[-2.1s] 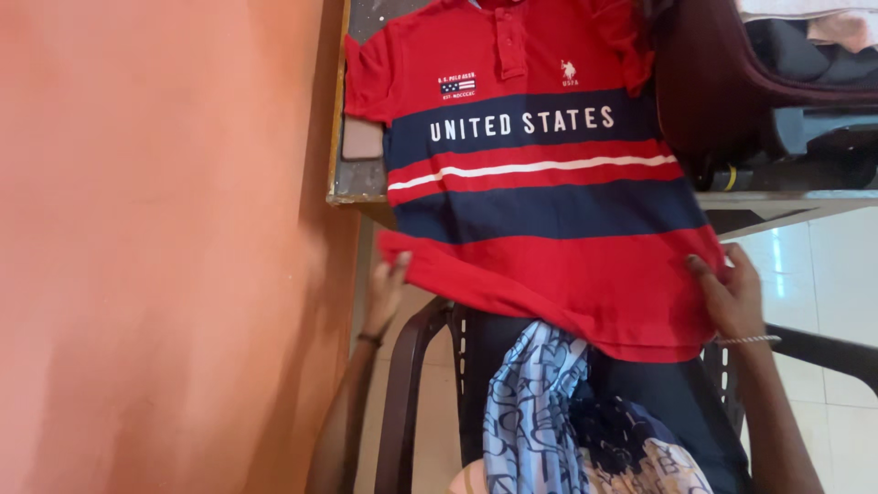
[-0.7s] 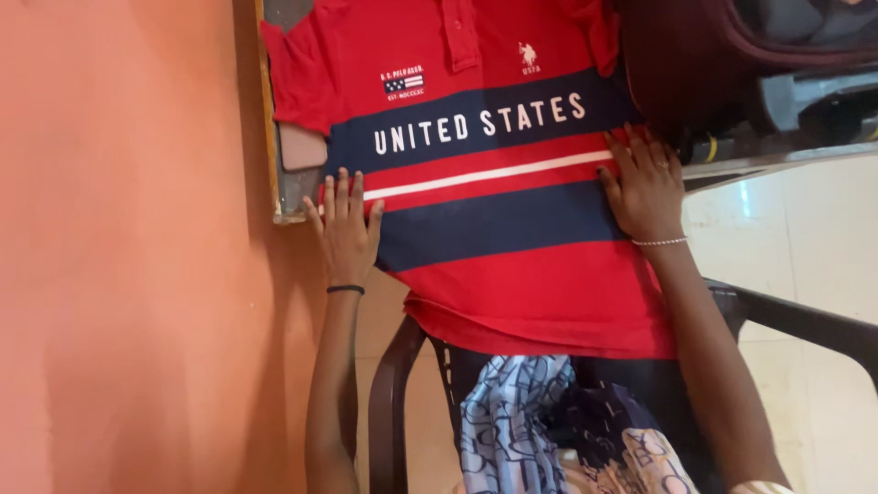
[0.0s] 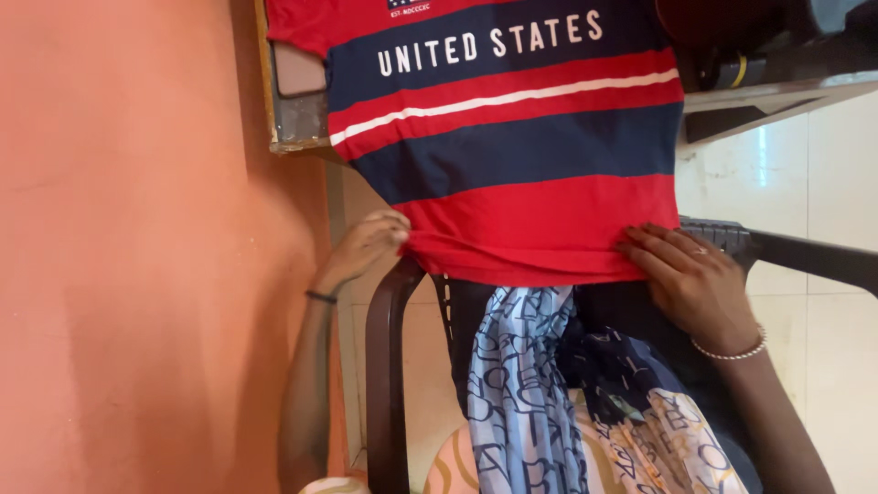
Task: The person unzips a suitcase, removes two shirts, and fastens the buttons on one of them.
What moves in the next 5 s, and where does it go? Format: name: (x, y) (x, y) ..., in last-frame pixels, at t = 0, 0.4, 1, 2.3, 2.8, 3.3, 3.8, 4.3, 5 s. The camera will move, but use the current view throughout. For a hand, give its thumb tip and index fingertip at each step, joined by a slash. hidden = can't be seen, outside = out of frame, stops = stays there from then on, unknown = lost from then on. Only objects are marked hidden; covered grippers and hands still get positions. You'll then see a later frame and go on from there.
red and navy striped polo shirt: (505, 99) (508, 93) (499, 91) (492, 79) (486, 82) (488, 81) (495, 95) (497, 95) (458, 101)
left hand: (405, 238)/(412, 234) (386, 281)/(389, 276) (478, 246)/(456, 239) (424, 31)/outside (472, 30)/outside (425, 40)/outside (395, 74)/(360, 23) (291, 12)/(257, 9) (273, 1)/outside
right hand: (645, 274)/(624, 243) (704, 299)/(689, 284) (542, 225)/(544, 169) (527, 32)/outside (502, 60)/(495, 6) (547, 44)/outside (591, 83)/(604, 19) (599, 77)/(608, 20) (563, 30)/(563, 5)

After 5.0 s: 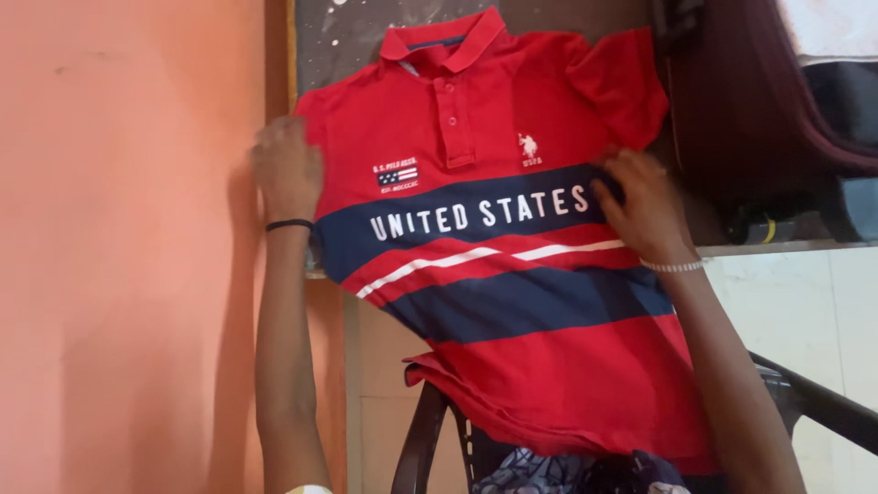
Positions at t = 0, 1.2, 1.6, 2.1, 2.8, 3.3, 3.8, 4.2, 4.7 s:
red and navy striped polo shirt: (491, 247) (489, 232) (505, 265) (515, 317) (555, 329) (549, 331) (521, 282) (551, 256) (566, 289)
left hand: (316, 149)/(301, 124) (425, 121)/(392, 86) (425, 127)/(403, 93) (422, 382)/(430, 364) outside/(389, 487) (511, 293)/(500, 241) (452, 219)/(429, 182) (448, 175)/(409, 143) (442, 171)/(407, 137)
right hand: (597, 193)/(596, 168) (538, 174)/(555, 122) (566, 172)/(594, 118) (680, 462)/(686, 382) (727, 481)/(706, 444) (528, 272)/(525, 231) (526, 221)/(542, 170) (558, 176)/(587, 129) (553, 196)/(584, 150)

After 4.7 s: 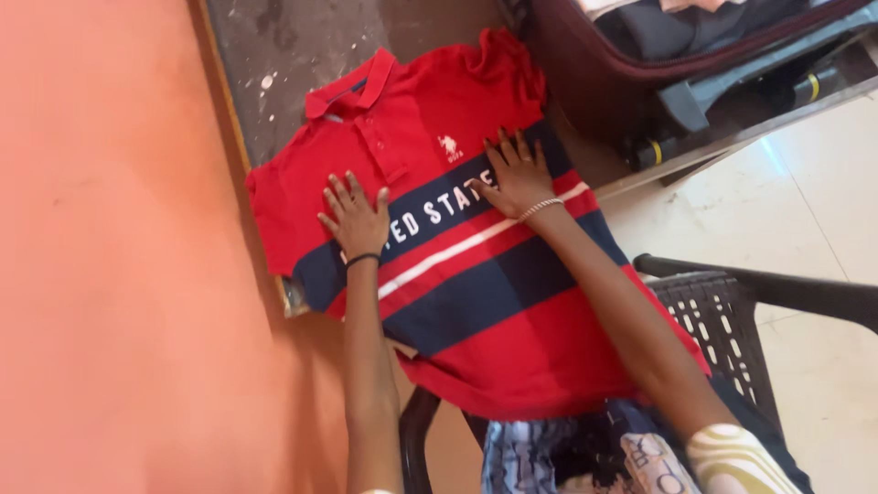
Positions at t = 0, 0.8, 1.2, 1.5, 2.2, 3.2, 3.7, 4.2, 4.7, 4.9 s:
red and navy striped polo shirt: (456, 242) (463, 278) (481, 259) (500, 279) (409, 425) stops
white dotted button-up shirt: (658, 5) outside outside outside (617, 203) (542, 273) (551, 278) (542, 276) (594, 242) (601, 243)
left hand: (381, 193)/(343, 174) (712, 13)/outside outside outside (538, 406)/(554, 389) (373, 260)/(391, 258) (304, 214)/(291, 223) (590, 209)/(587, 167) (498, 233)/(461, 177) (527, 291)/(544, 254)
right hand: (475, 184)/(489, 138) (498, 245)/(502, 204) (498, 233)/(499, 192) (499, 233)/(513, 191) (588, 221)/(586, 201) (657, 196)/(645, 193) (784, 174)/(760, 179) (606, 336)/(586, 228) (671, 200)/(636, 181) (682, 187)/(648, 168)

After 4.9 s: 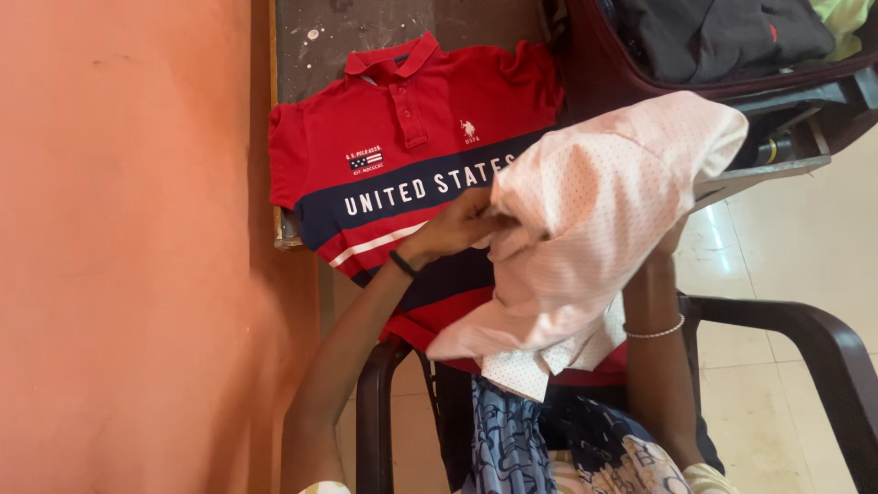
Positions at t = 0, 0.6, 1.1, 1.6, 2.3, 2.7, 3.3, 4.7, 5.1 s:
white dotted button-up shirt: (583, 226) (530, 247) (540, 204) (488, 264) (496, 163) (434, 178) (429, 181) (466, 205) (462, 190)
left hand: (517, 230)/(535, 204) (538, 192)/(524, 128) (334, 159)/(304, 105) (214, 190)/(207, 154) (320, 105)/(295, 84) (402, 225)/(380, 192) (300, 274)/(325, 283) (214, 253)/(205, 229) (453, 345)/(466, 337)
right hand: (654, 153)/(630, 139) (565, 206)/(563, 173) (861, 166)/(844, 143) (856, 252)/(871, 211) (694, 29)/outside (543, 259)/(545, 231) (529, 286)/(538, 270) (778, 237)/(770, 217) (568, 346)/(538, 325)

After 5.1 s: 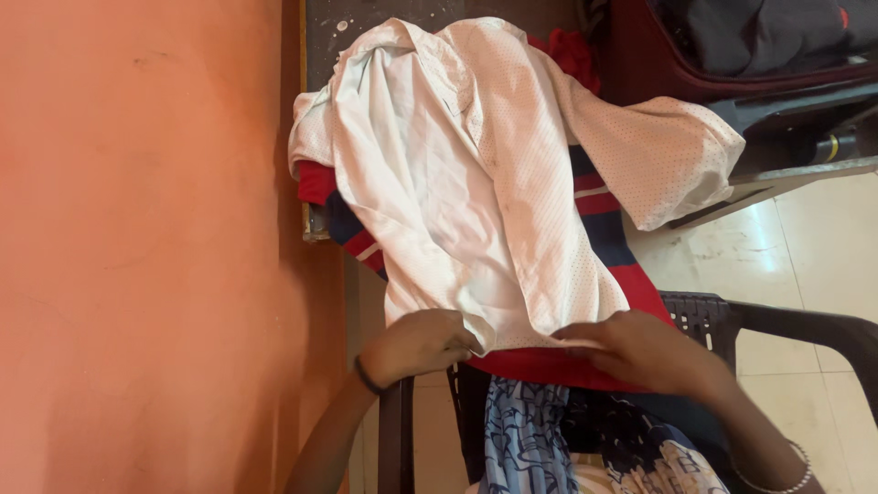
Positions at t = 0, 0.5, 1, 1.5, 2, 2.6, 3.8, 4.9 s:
white dotted button-up shirt: (480, 192) (468, 190) (475, 185) (472, 180) (469, 178) (459, 171) (492, 199) (475, 191)
left hand: (471, 354)/(484, 345) (380, 204)/(352, 212) (498, 224)/(497, 200) (359, 158)/(347, 147) (368, 127)/(355, 118) (379, 134)/(362, 105) (357, 320)/(348, 296) (442, 271)/(438, 261)
right hand: (592, 357)/(559, 334) (553, 315)/(554, 305) (544, 298)/(539, 276) (620, 214)/(637, 187) (628, 201)/(631, 196) (582, 186)/(585, 140) (629, 358)/(630, 336) (562, 280)/(566, 268)

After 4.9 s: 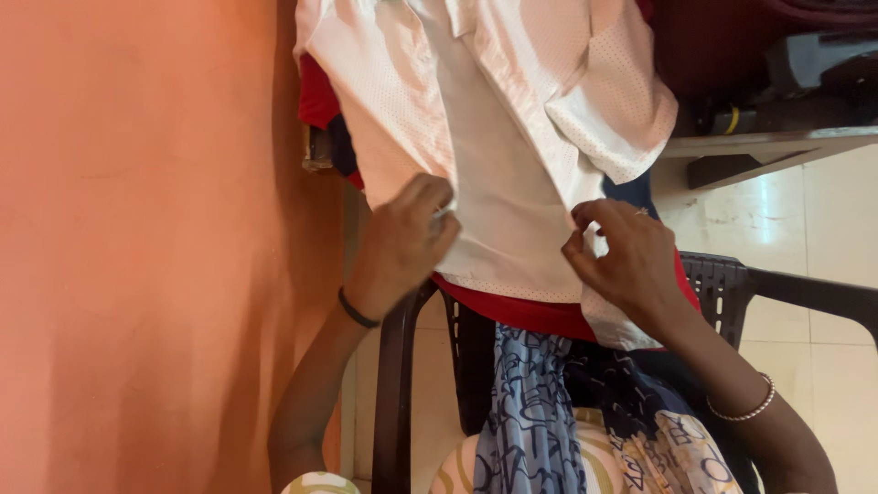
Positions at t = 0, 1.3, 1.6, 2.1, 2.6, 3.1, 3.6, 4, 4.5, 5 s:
white dotted button-up shirt: (494, 123) (478, 134) (481, 132) (482, 145) (479, 147) (480, 160) (482, 160) (480, 158) (484, 166) (488, 165)
left hand: (448, 212)/(444, 200) (502, 275)/(473, 254) (492, 265)/(491, 248) (517, 340)/(511, 317) (528, 330)/(508, 319) (512, 367)/(512, 357) (485, 274)/(473, 274) (486, 273)/(477, 274) (503, 274)/(493, 270) (509, 265)/(496, 259)
right hand: (576, 234)/(583, 221) (519, 261)/(522, 245) (543, 246)/(539, 234) (545, 245)/(539, 234) (553, 242)/(547, 226) (535, 312)/(546, 281) (545, 259)/(543, 257) (528, 261)/(536, 276) (526, 263)/(519, 258) (524, 266)/(522, 259)

